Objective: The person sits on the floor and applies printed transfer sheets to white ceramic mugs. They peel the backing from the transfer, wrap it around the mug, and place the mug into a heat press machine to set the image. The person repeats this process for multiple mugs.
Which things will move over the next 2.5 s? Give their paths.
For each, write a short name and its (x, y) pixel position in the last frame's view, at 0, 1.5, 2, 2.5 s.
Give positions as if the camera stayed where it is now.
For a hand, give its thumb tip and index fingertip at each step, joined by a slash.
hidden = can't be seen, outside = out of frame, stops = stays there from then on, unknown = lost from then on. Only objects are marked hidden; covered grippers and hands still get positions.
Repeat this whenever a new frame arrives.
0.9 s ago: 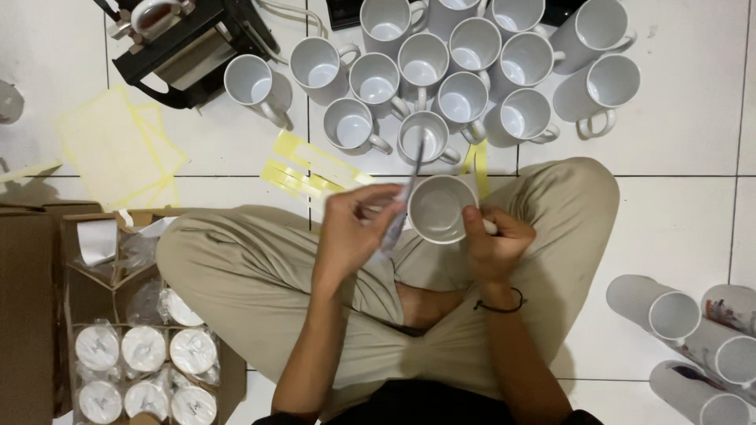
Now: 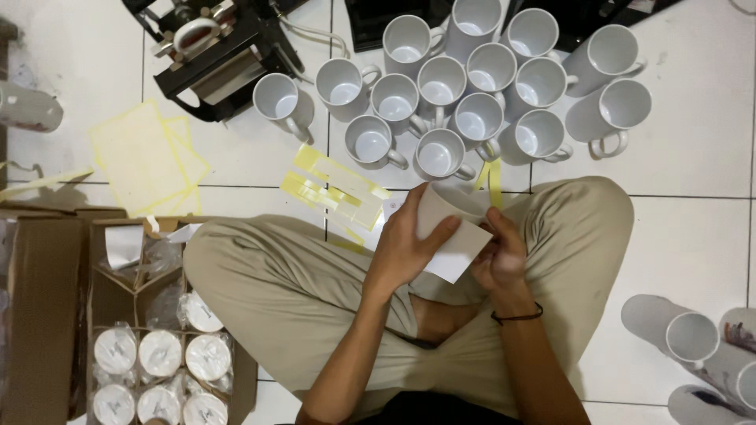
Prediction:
white ceramic mug: (456, 222) (415, 219) stops
white transfer sheet: (450, 240) (405, 228) stops
left hand: (462, 223)/(439, 189) (429, 231)/(397, 208) (429, 226)/(422, 216) (421, 233)/(416, 208)
right hand: (497, 214)/(498, 249) (443, 236)/(445, 233) (427, 247)/(445, 211) (434, 249)/(444, 218)

